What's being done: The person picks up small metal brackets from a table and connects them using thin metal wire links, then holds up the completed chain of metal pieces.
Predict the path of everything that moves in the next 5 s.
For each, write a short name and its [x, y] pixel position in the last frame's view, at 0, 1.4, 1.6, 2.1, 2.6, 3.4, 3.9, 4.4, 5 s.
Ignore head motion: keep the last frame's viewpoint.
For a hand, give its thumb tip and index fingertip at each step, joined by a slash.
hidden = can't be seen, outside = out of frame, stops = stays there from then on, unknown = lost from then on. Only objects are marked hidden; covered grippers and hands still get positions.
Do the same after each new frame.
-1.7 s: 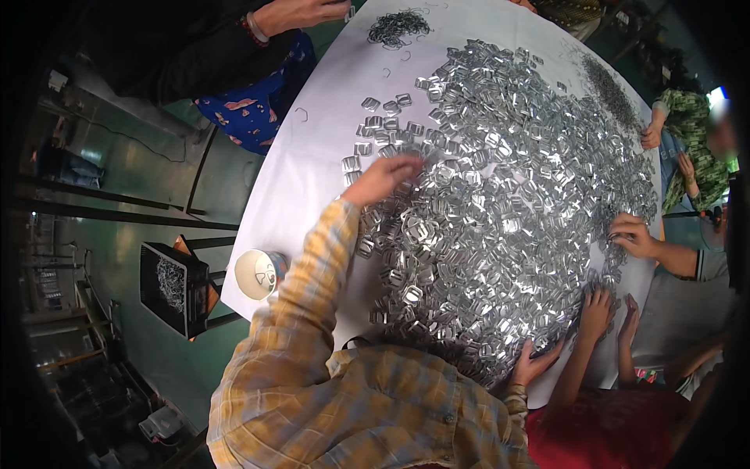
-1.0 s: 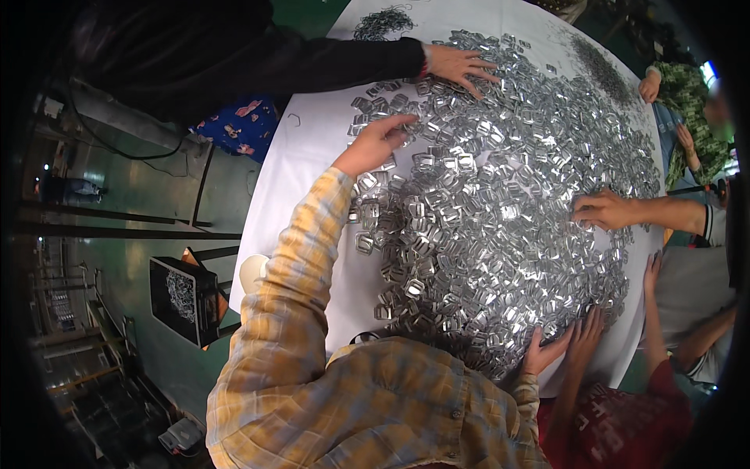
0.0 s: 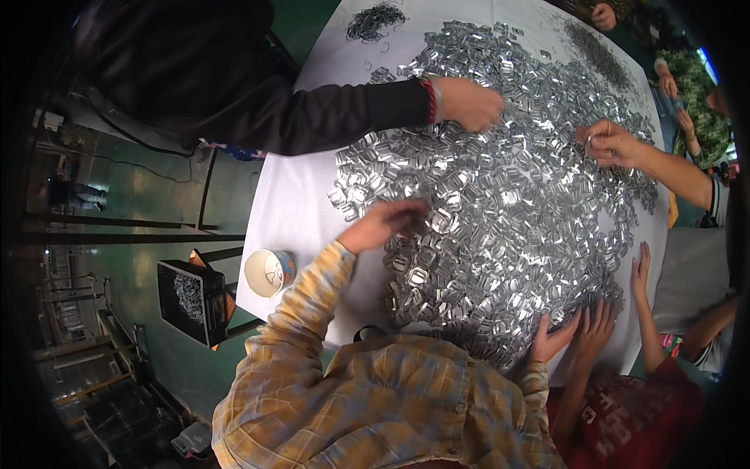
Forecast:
pile of shiny metal brackets: [498, 188] [494, 203] [499, 207] [497, 208] [496, 213] [507, 225] [508, 230] [504, 238] [530, 204]
left hand: [408, 222]/[426, 207] [387, 275]/[388, 256] [405, 276]/[404, 254] [410, 272]/[423, 256] [432, 301]/[451, 276] [432, 260]/[443, 248] [438, 274]/[450, 265] [463, 292]/[482, 286] [469, 284]/[479, 275]
right hand: [547, 313]/[580, 309] [552, 310]/[577, 306] [553, 311]/[578, 307] [559, 316]/[584, 309] [560, 314]/[580, 308] [552, 316]/[566, 310] [539, 311]/[547, 306] [507, 345]/[546, 339] [502, 337]/[531, 328]

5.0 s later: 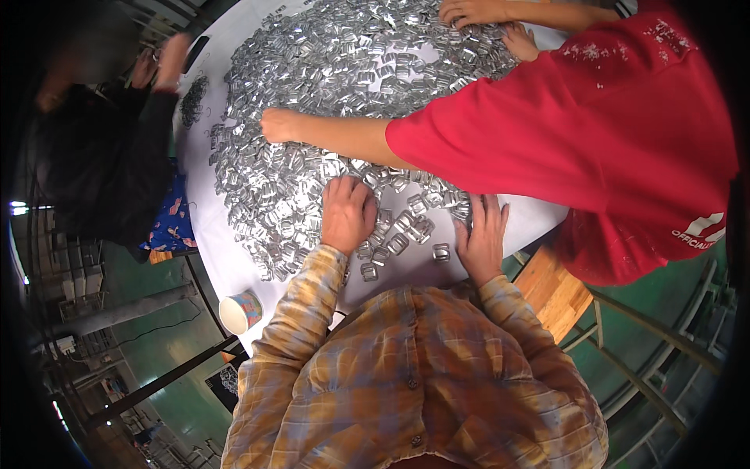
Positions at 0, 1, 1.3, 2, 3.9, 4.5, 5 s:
pile of shiny metal brackets: [357, 106] [349, 130] [352, 119] [341, 87] [339, 108] [363, 107] [367, 104]
left hand: [377, 206]/[375, 192] [390, 204]/[386, 168] [358, 176]/[341, 147] [378, 209]/[366, 183] [381, 122]/[363, 95] [280, 81]/[277, 69] [276, 64]/[262, 55]
right hand: [458, 224]/[475, 192] [467, 222]/[485, 196] [471, 201]/[494, 174] [465, 204]/[492, 179] [479, 216]/[509, 185] stops

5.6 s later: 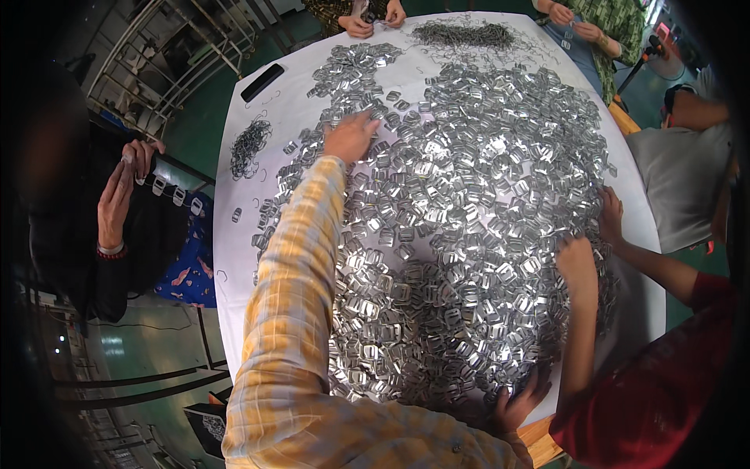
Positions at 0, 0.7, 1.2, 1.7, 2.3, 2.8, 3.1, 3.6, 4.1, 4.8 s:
pile of shiny metal brackets: [445, 229] [446, 229] [447, 227] [450, 232] [450, 224] [458, 220] [456, 226] [466, 223] [461, 230] [444, 249]
left hand: [378, 127]/[367, 118] [363, 138]/[359, 127] [425, 226]/[433, 203] [448, 167]/[458, 150] [400, 127]/[393, 107] [469, 141]/[466, 123] [404, 129]/[395, 113] [487, 182]/[489, 157] [461, 272]/[469, 243] [395, 226]/[389, 196]

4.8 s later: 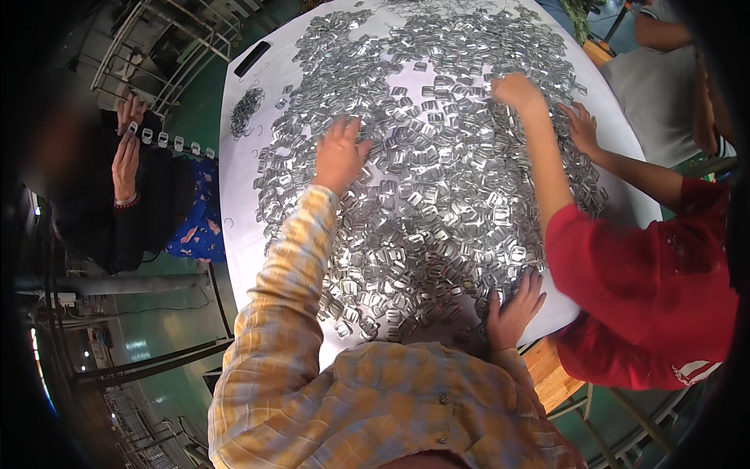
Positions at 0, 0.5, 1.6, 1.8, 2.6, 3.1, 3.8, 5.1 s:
pile of shiny metal brackets: [422, 170] [409, 171] [406, 171] [397, 170] [390, 180] [388, 166] stops
left hand: [372, 150]/[363, 125] [344, 247]/[317, 227] [310, 241]/[293, 234] [342, 242]/[324, 228] [311, 318]/[282, 306] [298, 343]/[253, 332] [253, 224]/[252, 212] [258, 415]/[254, 427]
right hand: [493, 293]/[526, 272] [495, 293]/[528, 270] [506, 285]/[531, 266] [505, 284]/[532, 264] [396, 294]/[400, 253] [376, 318]/[369, 283] [455, 290]/[493, 286] [448, 281]/[488, 276]

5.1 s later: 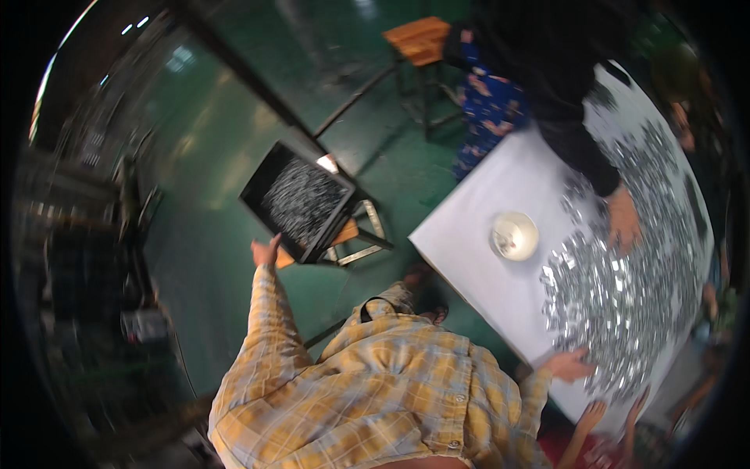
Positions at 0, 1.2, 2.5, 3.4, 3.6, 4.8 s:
black plastic bin of wire links: [299, 199] [317, 202] [453, 170] [544, 392] [566, 391] [636, 192]
small bunch of wire links: [599, 95] [599, 95] [599, 95] [599, 95] [599, 95] [616, 66]
left hand: [273, 237]/[246, 239] [272, 219]/[273, 198] [381, 112]/[425, 83] [571, 150]/[571, 138] [574, 140]/[572, 118] [616, 73]/[621, 65]
right hand: [586, 341]/[596, 360] [390, 247]/[418, 229] [443, 248]/[505, 242] [482, 462]/[499, 455] [498, 463]/[514, 454] [639, 254]/[638, 255]

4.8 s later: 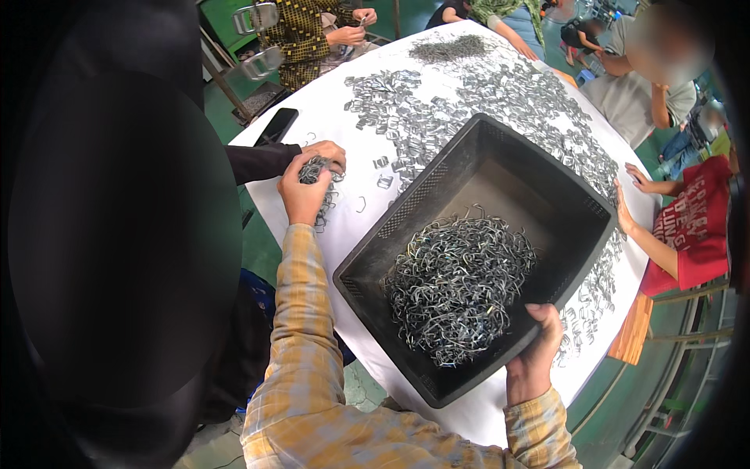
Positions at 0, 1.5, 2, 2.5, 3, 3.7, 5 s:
black plastic bin of wire links: [475, 258] [511, 276] [520, 280] [525, 292] [527, 301] [526, 298] [503, 291]
small bunch of wire links: [316, 174] [314, 176] hidden hidden hidden hidden [441, 278]
left hand: [323, 170]/[314, 155] [365, 185]/[359, 159] [342, 185]/[325, 165] [430, 146]/[434, 152] [350, 203]/[360, 193] [360, 212]/[375, 203] [455, 285]/[451, 272]
right hand: [536, 306]/[535, 295] [567, 338]/[566, 321] [569, 354]/[571, 334] [568, 369]/[570, 345] [572, 375]/[574, 352] [574, 367]/[576, 346] [537, 339]/[561, 322]

